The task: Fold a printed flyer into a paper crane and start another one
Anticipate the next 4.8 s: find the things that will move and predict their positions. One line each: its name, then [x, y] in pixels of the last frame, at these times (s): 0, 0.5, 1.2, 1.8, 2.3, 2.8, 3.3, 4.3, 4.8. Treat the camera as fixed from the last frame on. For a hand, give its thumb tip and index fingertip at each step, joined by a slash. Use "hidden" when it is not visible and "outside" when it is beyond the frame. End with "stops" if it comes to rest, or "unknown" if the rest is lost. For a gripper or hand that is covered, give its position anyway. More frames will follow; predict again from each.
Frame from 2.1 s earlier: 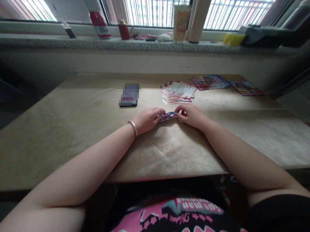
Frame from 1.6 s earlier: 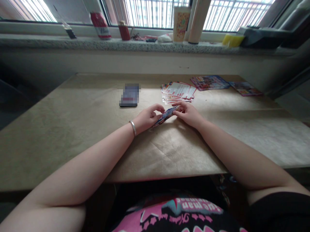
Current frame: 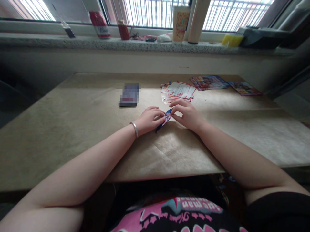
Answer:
right hand: [172, 114]/[172, 116] [171, 114]/[170, 113] [169, 118]/[169, 119] [168, 119]/[169, 120] [168, 116]/[169, 116] [168, 117]/[165, 116] [170, 114]/[166, 113] [170, 115]/[166, 114] [168, 118]/[165, 119]

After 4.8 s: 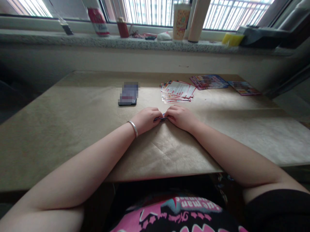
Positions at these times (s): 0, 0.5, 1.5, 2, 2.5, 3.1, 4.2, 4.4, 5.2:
left hand: [160, 119]/[162, 120] [160, 120]/[162, 120] [165, 120]/[166, 120] [162, 121]/[167, 122] [164, 123]/[167, 118] [165, 124]/[168, 118] [160, 119]/[164, 118] [161, 119]/[163, 119] [165, 118]/[162, 119]
right hand: [167, 117]/[165, 118] [166, 118]/[166, 119] [167, 119]/[168, 120] [169, 118]/[169, 119] [169, 116]/[168, 117] [168, 116]/[168, 113] [168, 120]/[167, 120] stops

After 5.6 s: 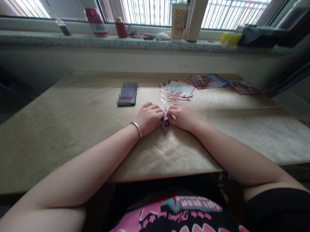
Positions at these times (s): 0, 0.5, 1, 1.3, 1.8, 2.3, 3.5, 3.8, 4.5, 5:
folded blue and pink paper flyer: [165, 121] [165, 120] [165, 120] [165, 120] [165, 120] [165, 121] [166, 122] [166, 121] [166, 120] [165, 114]
left hand: [164, 117]/[161, 119] [163, 116]/[161, 118] [164, 116]/[160, 117] [164, 116]/[159, 117] [164, 117]/[161, 115] [164, 118]/[163, 116] [166, 118]/[163, 115] [165, 117]/[166, 107] [162, 116]/[161, 112] [163, 115]/[165, 111]
right hand: [169, 118]/[168, 119] [167, 116]/[170, 117] [167, 115]/[170, 114] [167, 115]/[169, 110] [167, 115]/[168, 116] [168, 115]/[168, 116] [166, 117]/[167, 115] [166, 117]/[167, 115] [165, 117]/[165, 115] [168, 114]/[167, 114]

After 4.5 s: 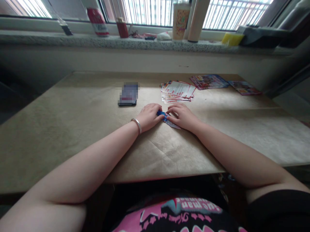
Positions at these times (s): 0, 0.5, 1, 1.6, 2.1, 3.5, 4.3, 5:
folded blue and pink paper flyer: [168, 120] [166, 114] [168, 119] [168, 121] [167, 121] [166, 117] [165, 113] [166, 112]
left hand: [163, 116]/[162, 113] [164, 115]/[166, 112] [161, 118]/[163, 119] [163, 120]/[165, 117] [163, 119]/[165, 116] [164, 122]/[162, 121] [164, 117]/[162, 118] [164, 115]/[162, 117]

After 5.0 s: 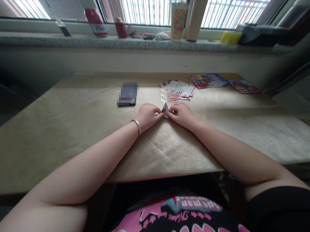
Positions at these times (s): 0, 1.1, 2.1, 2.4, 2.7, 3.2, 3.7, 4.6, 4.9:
folded blue and pink paper flyer: [165, 111] [166, 112] [165, 113] [166, 114] [166, 116] stops
left hand: [163, 114]/[161, 117] [164, 116]/[161, 116] [165, 115]/[164, 117] [166, 115]/[162, 116] [165, 116]/[163, 116] [166, 118]/[167, 113] [166, 117]/[168, 113] [162, 117]/[161, 120] [161, 117]/[160, 120]
right hand: [167, 113]/[170, 116] [168, 114]/[171, 116] [168, 113]/[169, 112] [168, 113]/[169, 115] [167, 116]/[168, 116] [166, 117]/[168, 116] [166, 117]/[166, 116] [170, 118]/[169, 118] [170, 122]/[169, 120]

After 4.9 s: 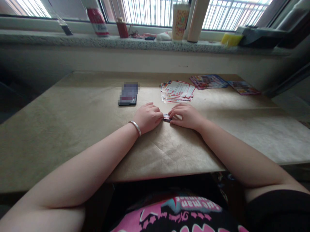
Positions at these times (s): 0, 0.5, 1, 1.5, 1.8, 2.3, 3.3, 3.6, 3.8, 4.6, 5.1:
right hand: [170, 122]/[169, 120] [170, 118]/[171, 119] [171, 114]/[171, 116] [170, 116]/[171, 116] [170, 117]/[170, 117] [169, 119]/[171, 119] [170, 118]/[172, 119] [170, 118]/[171, 118] [170, 116]/[171, 116] [169, 114]/[168, 115] [172, 113]/[170, 114]

